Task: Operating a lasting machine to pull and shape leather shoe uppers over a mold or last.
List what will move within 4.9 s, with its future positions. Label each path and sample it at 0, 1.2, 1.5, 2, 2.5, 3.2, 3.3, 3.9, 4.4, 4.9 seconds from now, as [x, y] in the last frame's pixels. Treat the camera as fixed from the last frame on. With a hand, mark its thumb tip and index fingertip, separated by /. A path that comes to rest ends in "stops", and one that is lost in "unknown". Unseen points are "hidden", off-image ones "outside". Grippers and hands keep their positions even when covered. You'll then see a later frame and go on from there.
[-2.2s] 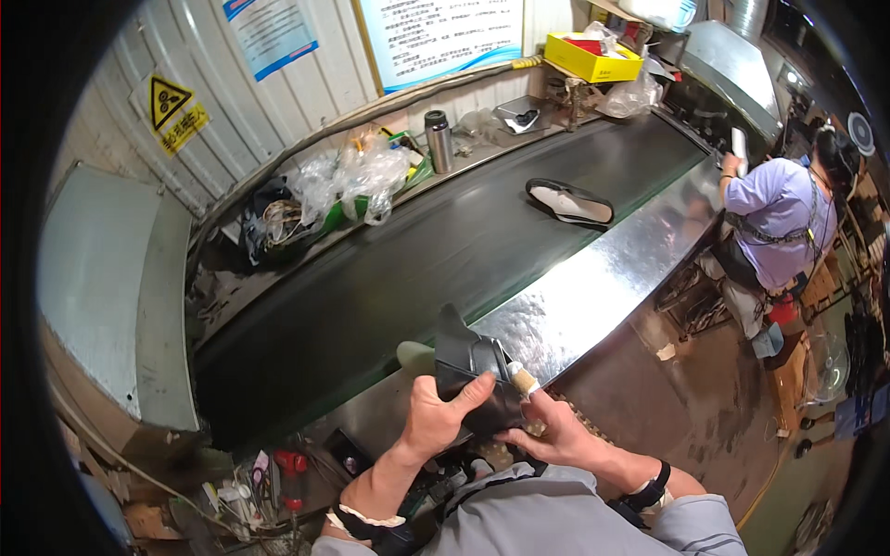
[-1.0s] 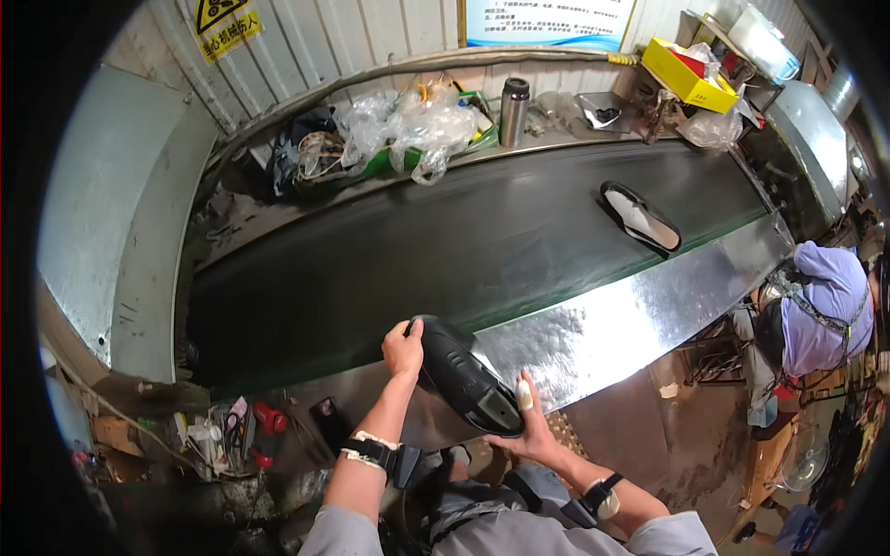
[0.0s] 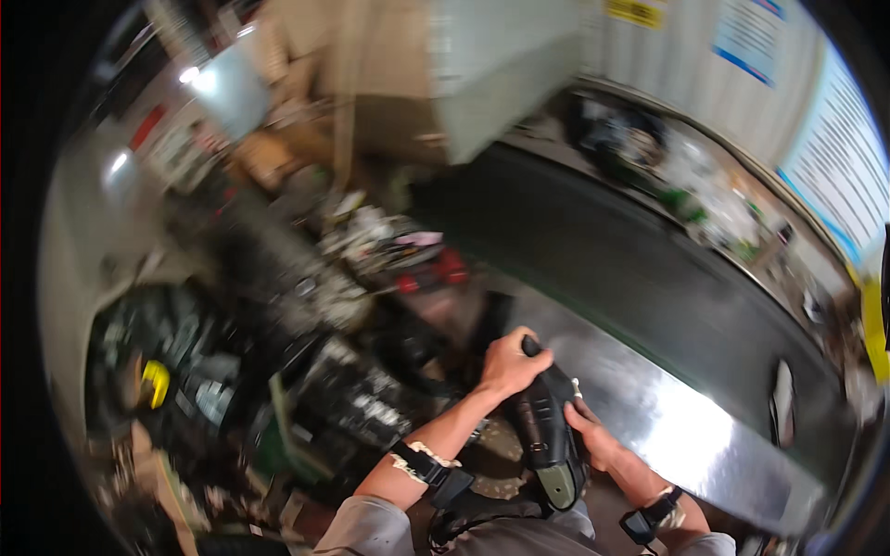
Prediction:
black leather loafer upper: [547, 421] [196, 435] [194, 430] [209, 428] [212, 429] [207, 428] [207, 428] [207, 428] hidden hidden
green plastic shoe last: [556, 482] [235, 467] [227, 464] [236, 466] [232, 463] [224, 466] [224, 466] [224, 466] hidden hidden
left hand: [550, 351]/[533, 344] [226, 445]/[234, 443] [230, 444]/[239, 439] [240, 442]/[246, 433] [241, 441]/[248, 428] [262, 515]/[267, 513] [264, 519]/[270, 518] unknown
right hand: [567, 403]/[567, 399] [246, 409]/[253, 403] [241, 408]/[246, 399] [250, 407]/[255, 394] [245, 405]/[257, 387] [361, 382]/[385, 354] [364, 390]/[386, 356] [464, 392]/[479, 365] [580, 510]/[599, 502] [623, 529]/[628, 527]

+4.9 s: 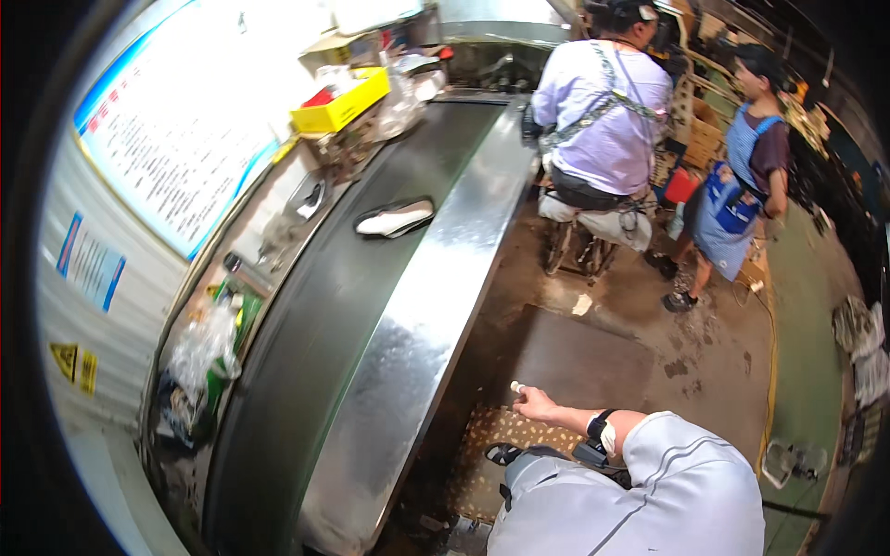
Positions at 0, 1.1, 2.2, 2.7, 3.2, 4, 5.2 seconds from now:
black leather loafer upper: hidden hidden hidden hidden outside [346, 256] [340, 250]
green plastic shoe last: hidden hidden hidden hidden outside [348, 268] hidden
left hand: outside [297, 542]/[292, 507] outside outside outside [346, 261]/[355, 263] [290, 526]/[280, 525]
right hand: [516, 406]/[517, 395] [502, 397]/[502, 391] [446, 442]/[440, 435] [401, 457]/[395, 449] [419, 411]/[419, 405] [614, 530]/[635, 525] [447, 350]/[449, 336]

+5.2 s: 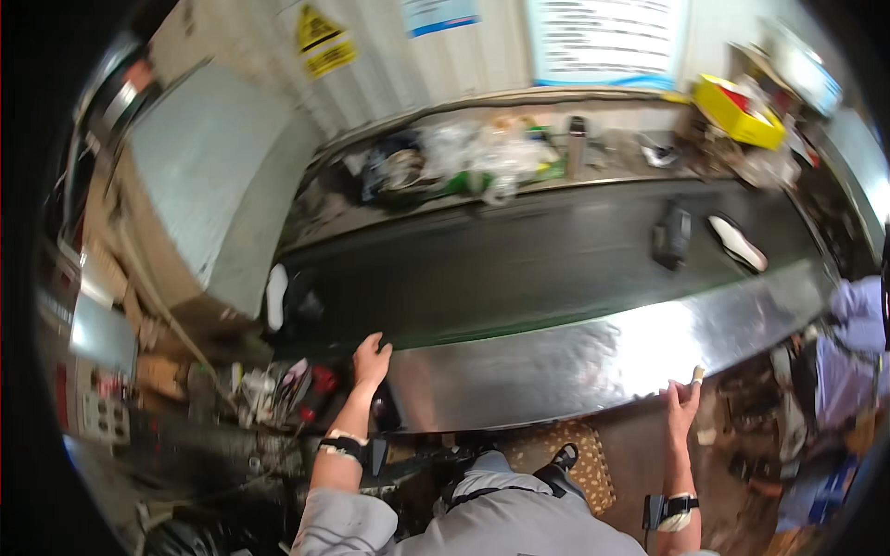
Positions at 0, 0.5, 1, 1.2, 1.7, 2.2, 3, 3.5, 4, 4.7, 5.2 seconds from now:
black leather loafer upper: [306, 302] [372, 330] [444, 357] [449, 358] [498, 362] [573, 343] [506, 367] [523, 393] [430, 466] outside outside
green plastic shoe last: [277, 296] hidden hidden hidden [378, 282] [504, 359] [523, 401] [549, 433] [446, 533] outside outside
left hand: [389, 346]/[378, 334] [282, 328]/[267, 303] [334, 301]/[320, 292] [345, 308]/[332, 297] [358, 320]/[345, 306] [522, 427]/[536, 423] [484, 317]/[478, 325] [514, 353]/[493, 351] [381, 420]/[367, 421] outside outside
right hand: [672, 385]/[680, 375] [453, 379]/[469, 358] [459, 349]/[472, 344] [478, 358]/[477, 355] [546, 371]/[531, 372] [625, 391]/[608, 383] [512, 431]/[549, 387] [547, 461]/[560, 421] [452, 443]/[456, 418] outside outside

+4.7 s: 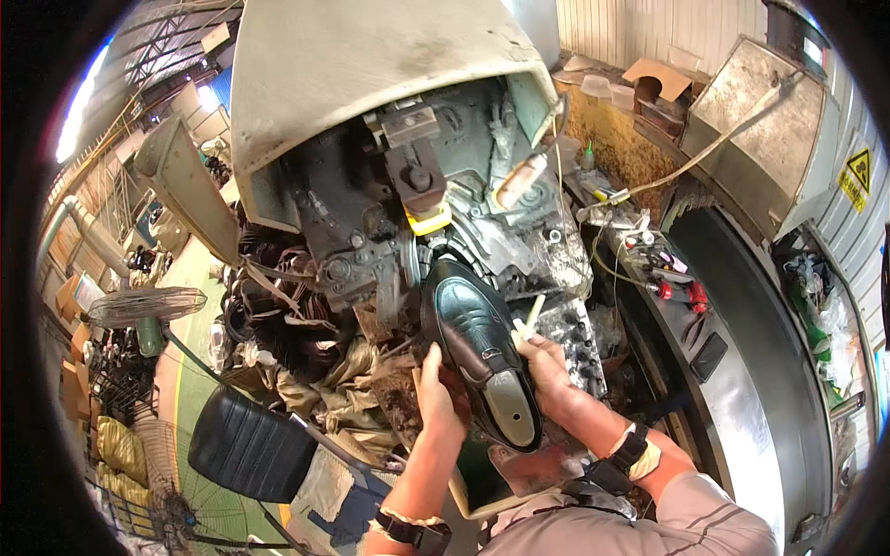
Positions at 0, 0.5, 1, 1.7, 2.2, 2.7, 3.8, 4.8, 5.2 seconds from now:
black leather loafer upper: [473, 334] [460, 299] [460, 299] [464, 311] [464, 308] [463, 309] [463, 309] [463, 309] hidden
green plastic shoe last: [509, 407] [484, 362] [486, 363] [485, 366] [485, 368] [479, 363] [479, 363] [479, 363] hidden
left hand: [431, 345]/[455, 345] [438, 324]/[457, 324] [440, 327]/[459, 320] [442, 330]/[457, 326] [429, 333]/[450, 330] [367, 453]/[374, 453] [495, 390]/[495, 380] [760, 508]/[754, 510] [769, 514]/[760, 515]
right hand: [514, 335]/[508, 333] [502, 309]/[499, 304] [501, 309]/[496, 305] [498, 310]/[493, 302] [504, 313]/[497, 310] [600, 339]/[622, 326] [703, 418]/[690, 414] [765, 408]/[770, 394] [770, 410]/[772, 399]

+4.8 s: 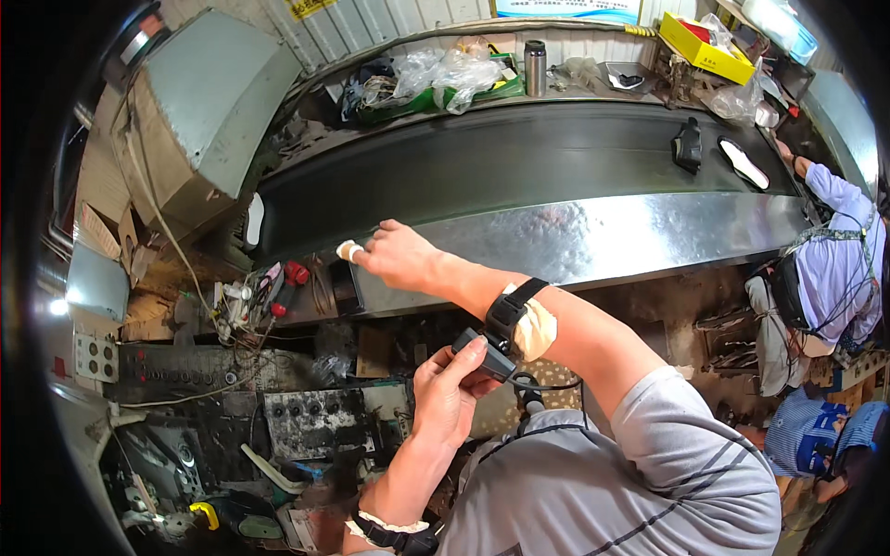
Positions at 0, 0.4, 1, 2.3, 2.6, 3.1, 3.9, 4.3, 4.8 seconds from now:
black leather loafer upper: [234, 512] hidden hidden [295, 421] [355, 359] [460, 409] [529, 246] [614, 167] [647, 161]
green plastic shoe last: [261, 527] hidden hidden hidden [416, 434] [509, 481] [566, 245] [621, 174] [647, 162]
left hand: [474, 342]/[480, 343] [502, 319]/[508, 321] [246, 502]/[225, 523] [323, 474]/[292, 452] [386, 445]/[336, 402] [449, 397]/[437, 355] [476, 257]/[483, 262] [423, 384]/[409, 381] [393, 320]/[388, 317]
right hand: [379, 266]/[362, 257] [381, 262]/[370, 255] [720, 517]/[829, 253] [343, 412]/[336, 356] [393, 373]/[396, 327] [509, 411]/[496, 344] [584, 237]/[571, 237] [649, 147]/[644, 158] [548, 259]/[546, 245]

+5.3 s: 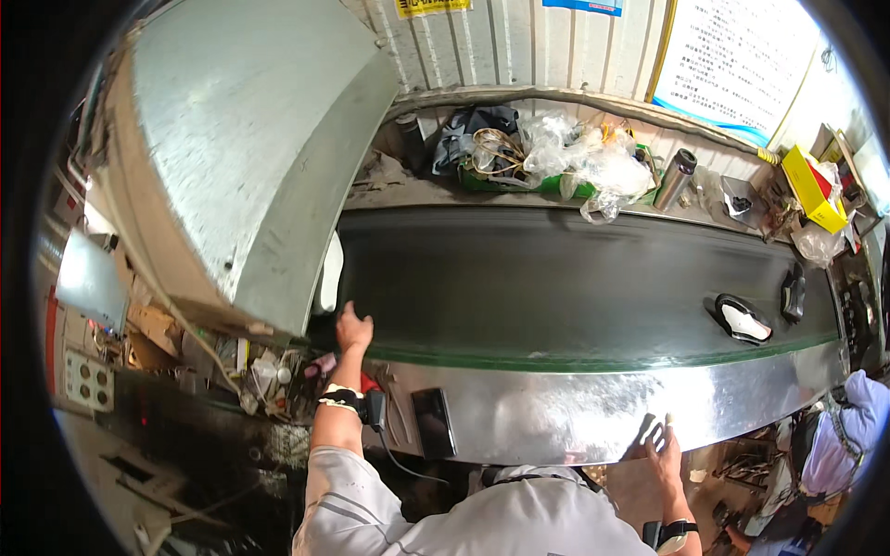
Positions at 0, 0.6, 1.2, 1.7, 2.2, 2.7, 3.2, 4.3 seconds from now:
green plastic shoe last: [330, 274] [366, 283] [501, 310] [506, 294] [502, 299] [574, 408] [588, 431] [604, 482]
black leather loafer upper: hidden [329, 246] [324, 237] [577, 374] [642, 386] [661, 403] [668, 420] [592, 441]
left hand: [368, 318]/[349, 302] [366, 322]/[347, 300] [360, 241]/[342, 237] [499, 319]/[507, 292] [485, 339]/[501, 307] [603, 479]/[617, 472] [603, 355]/[588, 343] [580, 394]/[549, 386]
right hand: [651, 439]/[669, 417] [643, 451]/[671, 423] [632, 449]/[657, 422] [632, 386]/[632, 379] [669, 426]/[663, 413] [690, 430]/[679, 416] [700, 452]/[693, 435] [596, 495]/[620, 460]

